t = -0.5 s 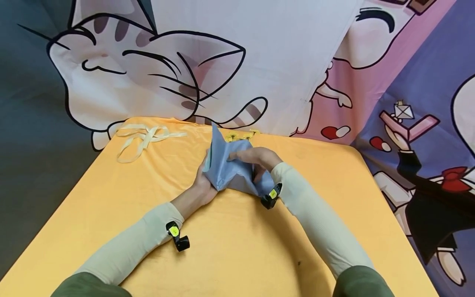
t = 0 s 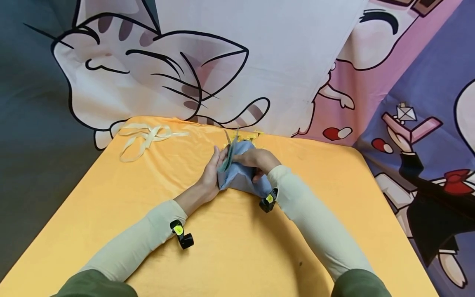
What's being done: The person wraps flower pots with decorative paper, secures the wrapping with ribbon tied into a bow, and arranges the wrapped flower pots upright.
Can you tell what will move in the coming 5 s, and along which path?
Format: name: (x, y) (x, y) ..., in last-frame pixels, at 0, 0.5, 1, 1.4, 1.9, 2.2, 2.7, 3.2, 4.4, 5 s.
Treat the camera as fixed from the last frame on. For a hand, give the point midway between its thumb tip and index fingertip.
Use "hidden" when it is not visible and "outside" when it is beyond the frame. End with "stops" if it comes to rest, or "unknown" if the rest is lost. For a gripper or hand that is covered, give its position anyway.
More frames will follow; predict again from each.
blue wrapping paper: (239, 171) (244, 172) (246, 173) (248, 173) (250, 172) (250, 173) (250, 175) (257, 181) (263, 174) (252, 172)
left hand: (222, 145) (226, 144) (238, 150) (241, 155) (244, 158) (242, 157) (251, 162) (258, 177) (260, 178) (253, 171)
right hand: (239, 160) (240, 159) (247, 169) (249, 171) (249, 165) (256, 169) (253, 173) unknown

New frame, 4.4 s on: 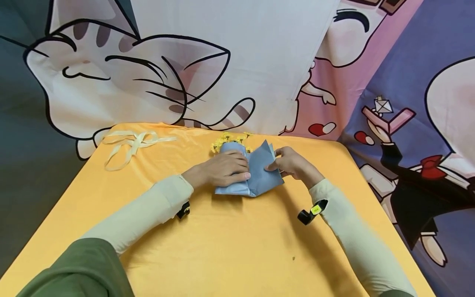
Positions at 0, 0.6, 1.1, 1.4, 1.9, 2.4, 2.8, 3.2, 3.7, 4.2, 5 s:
blue wrapping paper: (251, 173) (241, 171) (238, 173) (237, 173) (235, 171) (237, 171) (236, 170) (234, 170) (234, 179) (232, 170) (234, 170)
left hand: (248, 178) (241, 171) (238, 173) (236, 172) (232, 170) (232, 172) (229, 171) (226, 168) (249, 169) (231, 184) (226, 191)
right hand: (267, 164) (251, 157) (251, 153) (253, 153) (243, 161) (244, 169) (240, 172) (238, 172) (238, 171) (233, 170) (232, 170)

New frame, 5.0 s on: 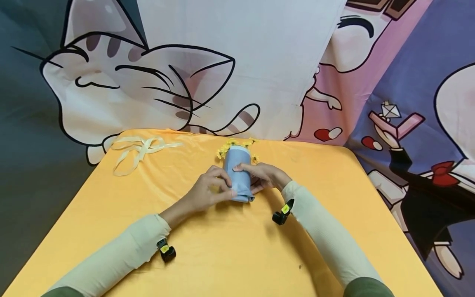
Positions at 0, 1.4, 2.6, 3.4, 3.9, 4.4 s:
blue wrapping paper: (239, 175) (235, 175) (229, 176) stops
left hand: (231, 196) (230, 175) (221, 175) (168, 148) (181, 128) unknown
right hand: (237, 175) (238, 174) (229, 179) stops

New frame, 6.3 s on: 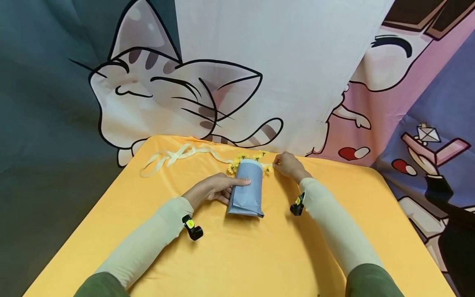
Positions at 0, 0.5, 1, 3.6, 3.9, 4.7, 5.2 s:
cream satin ribbon: (189, 151) (195, 153) (222, 164) (228, 161) (226, 161) (231, 162) (230, 161)
right hand: (273, 165) (286, 160) (348, 173) (266, 186) (309, 167) (346, 175) (257, 200)

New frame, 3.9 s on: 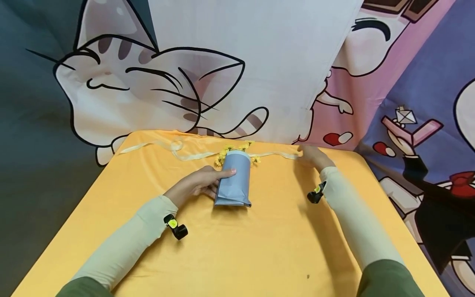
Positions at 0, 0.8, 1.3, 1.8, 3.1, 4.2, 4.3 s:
blue wrapping paper: (235, 179) (233, 179) (233, 180) (233, 179) (242, 165) stops
pot of yellow flowers: (237, 149) (235, 149) (235, 149) (235, 149) (244, 133) (244, 137) (244, 138)
cream satin ribbon: (213, 154) (218, 154) (217, 154) (217, 154) (264, 167) (207, 159) (207, 159)
left hand: (231, 180) (229, 181) (228, 180) (229, 182) (238, 166) stops
right hand: (295, 156) (331, 162) (245, 192) (242, 194) (246, 182) (245, 174) (244, 175)

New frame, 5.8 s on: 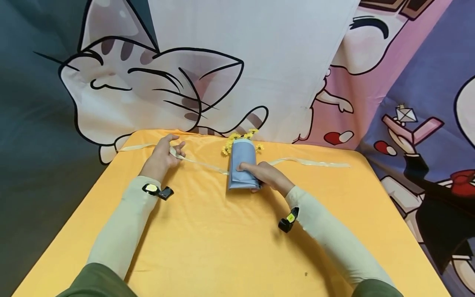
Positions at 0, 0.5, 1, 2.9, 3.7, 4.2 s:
cream satin ribbon: (222, 171) (222, 170) (276, 164) hidden (248, 152) (245, 155)
left hand: (172, 136) (192, 106) (290, 152) (238, 168) stops

